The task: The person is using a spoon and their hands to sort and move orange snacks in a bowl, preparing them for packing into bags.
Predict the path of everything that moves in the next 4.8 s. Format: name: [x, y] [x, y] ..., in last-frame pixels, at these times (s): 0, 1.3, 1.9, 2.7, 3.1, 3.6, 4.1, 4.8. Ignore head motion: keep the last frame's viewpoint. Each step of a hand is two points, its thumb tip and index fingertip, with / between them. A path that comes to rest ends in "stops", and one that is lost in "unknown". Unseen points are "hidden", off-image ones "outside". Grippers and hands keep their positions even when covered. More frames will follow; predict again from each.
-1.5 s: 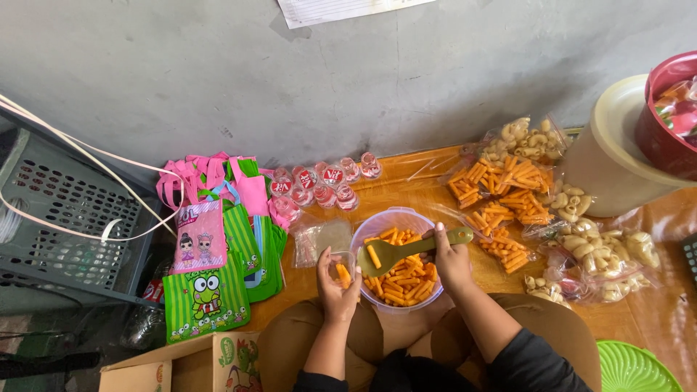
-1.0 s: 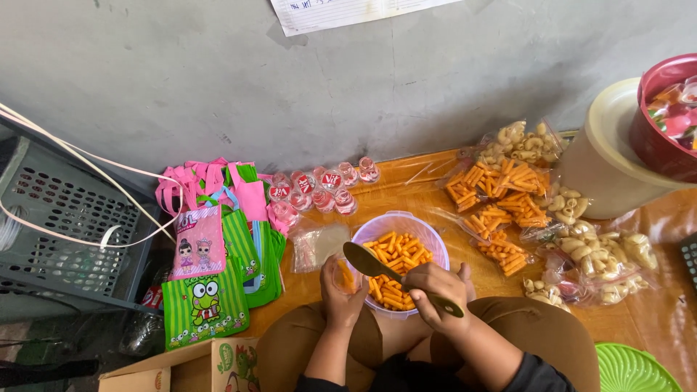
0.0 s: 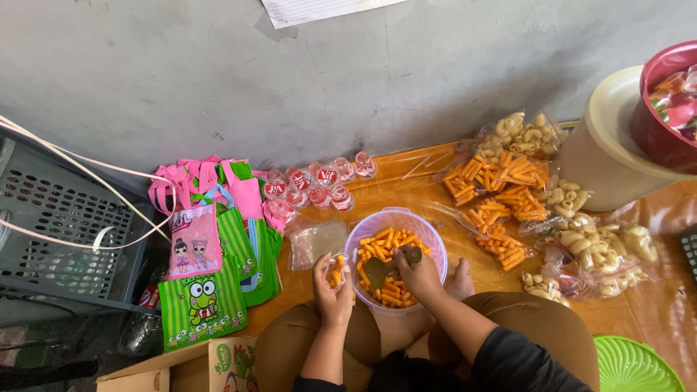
olive green plastic spoon: [388, 266] [374, 270] [381, 272] [391, 271] [390, 271] [384, 276] [394, 257] [379, 274]
right hand: [396, 250]/[394, 262] [397, 293]/[389, 285] [384, 264]/[388, 271] [386, 262]/[390, 271] [387, 264]/[388, 265] [384, 266]/[385, 271] [411, 235]/[404, 245] [401, 297]/[396, 292]

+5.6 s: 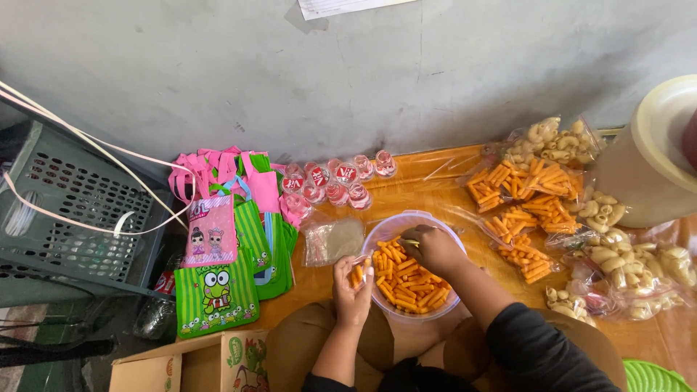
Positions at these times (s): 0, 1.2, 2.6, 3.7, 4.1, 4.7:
olive green plastic spoon: [412, 243] [413, 269] [406, 261] [410, 265] [401, 276] [403, 265]
right hand: [402, 246]/[400, 240] [403, 277]/[405, 278] [425, 263]/[413, 264] [423, 242]/[419, 259] [406, 277]/[405, 276] [414, 246]/[412, 255]

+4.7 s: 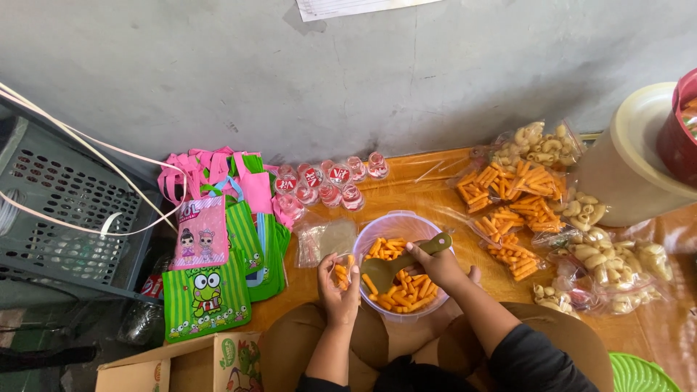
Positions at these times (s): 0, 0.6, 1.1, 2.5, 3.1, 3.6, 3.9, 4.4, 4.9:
olive green plastic spoon: [396, 264] [411, 242] [391, 265] [398, 268] [407, 245] [404, 249] [401, 267] [392, 272] [390, 270]
right hand: [407, 245]/[404, 254] [431, 236]/[422, 239] [406, 284]/[400, 273] [404, 249]/[405, 260] [422, 244]/[418, 246] [411, 247]/[408, 250] [409, 247]/[408, 260] [397, 259]/[395, 265] [394, 258]/[393, 264]

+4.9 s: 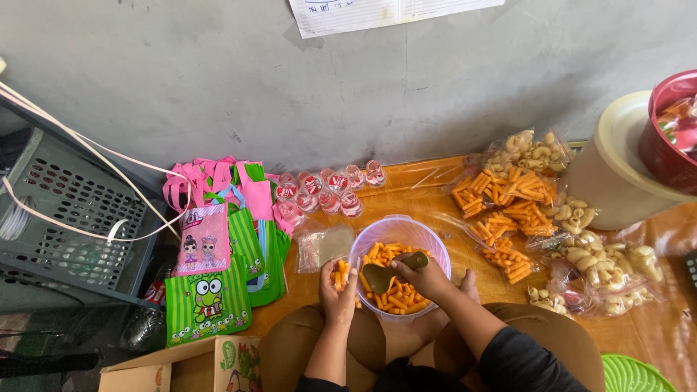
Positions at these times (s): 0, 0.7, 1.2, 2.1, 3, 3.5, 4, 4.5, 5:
olive green plastic spoon: [388, 273] [403, 244] [397, 249] [400, 256] [390, 254] [394, 260] [397, 267] [396, 276] [395, 265]
right hand: [391, 262]/[390, 267] [423, 237]/[414, 243] [404, 254]/[401, 252] [423, 233]/[410, 248] [403, 270]/[397, 263] [401, 254]/[395, 256] [402, 257]/[398, 262] [400, 263]/[398, 274] [397, 266]/[394, 265]

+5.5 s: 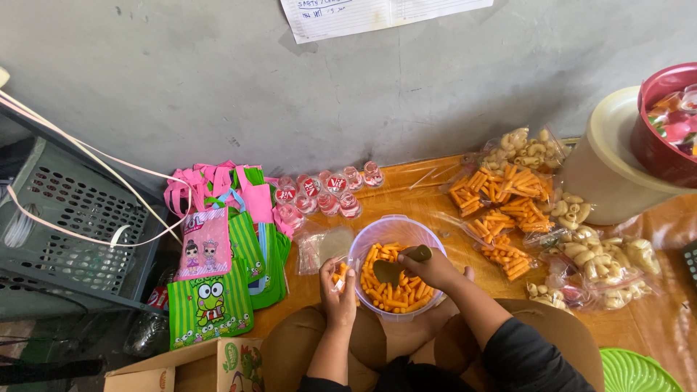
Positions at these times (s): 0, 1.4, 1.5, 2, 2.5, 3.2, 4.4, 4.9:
olive green plastic spoon: [396, 267] [398, 255] [403, 248] [383, 260] [383, 273] [403, 255] [387, 268] [400, 251]
left hand: [349, 272]/[338, 261] [359, 275]/[331, 258] [359, 276]/[331, 257] [353, 273]/[336, 259] [333, 272]/[335, 262] [350, 272]/[332, 259] [345, 270]/[334, 260] [357, 275]/[333, 257]
right hand: [400, 256]/[398, 260] [413, 239]/[408, 246] [416, 239]/[412, 244] [396, 275]/[390, 269] [384, 264]/[383, 270] [420, 232]/[412, 247] [392, 254]/[391, 264] [421, 233]/[410, 245]

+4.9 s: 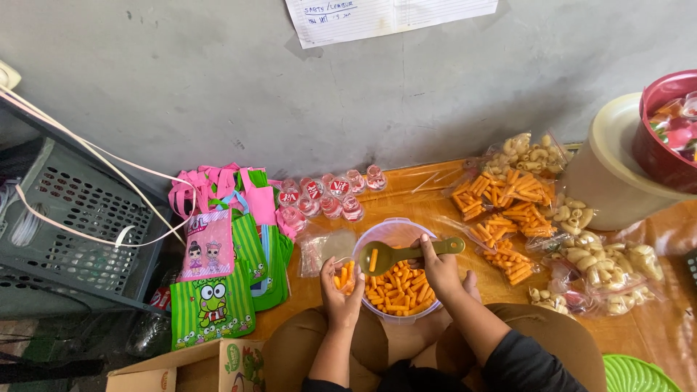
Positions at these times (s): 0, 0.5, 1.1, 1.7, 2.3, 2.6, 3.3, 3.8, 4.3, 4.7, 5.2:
olive green plastic spoon: [403, 254] [377, 275] [395, 251] [384, 274] [397, 263] [402, 252] [387, 280] [386, 286] [401, 267] [384, 269] [405, 266]
small clear plastic bag of orange snacks: [345, 278] [345, 281] [340, 278] [344, 276] [339, 277] [343, 276] [346, 280] [346, 282] [330, 277] [337, 278] [344, 277]
left hand: [359, 277]/[335, 259] [361, 278]/[336, 263] [344, 272]/[343, 265] [341, 274]/[338, 260] [343, 274]/[336, 261] [357, 275]/[334, 260] [367, 281]/[337, 262] [367, 283]/[338, 264] [345, 273]/[320, 265] [349, 275]/[328, 265] [354, 285]/[333, 262]
right hand: [423, 236]/[413, 248] [390, 296]/[383, 287] [405, 258]/[400, 255] [390, 264]/[385, 272] [415, 240]/[407, 255] [428, 234]/[415, 246] [401, 291]/[391, 287] [400, 304]/[390, 296] [404, 256]/[408, 270] [392, 260]/[389, 265] [391, 271]/[404, 279]

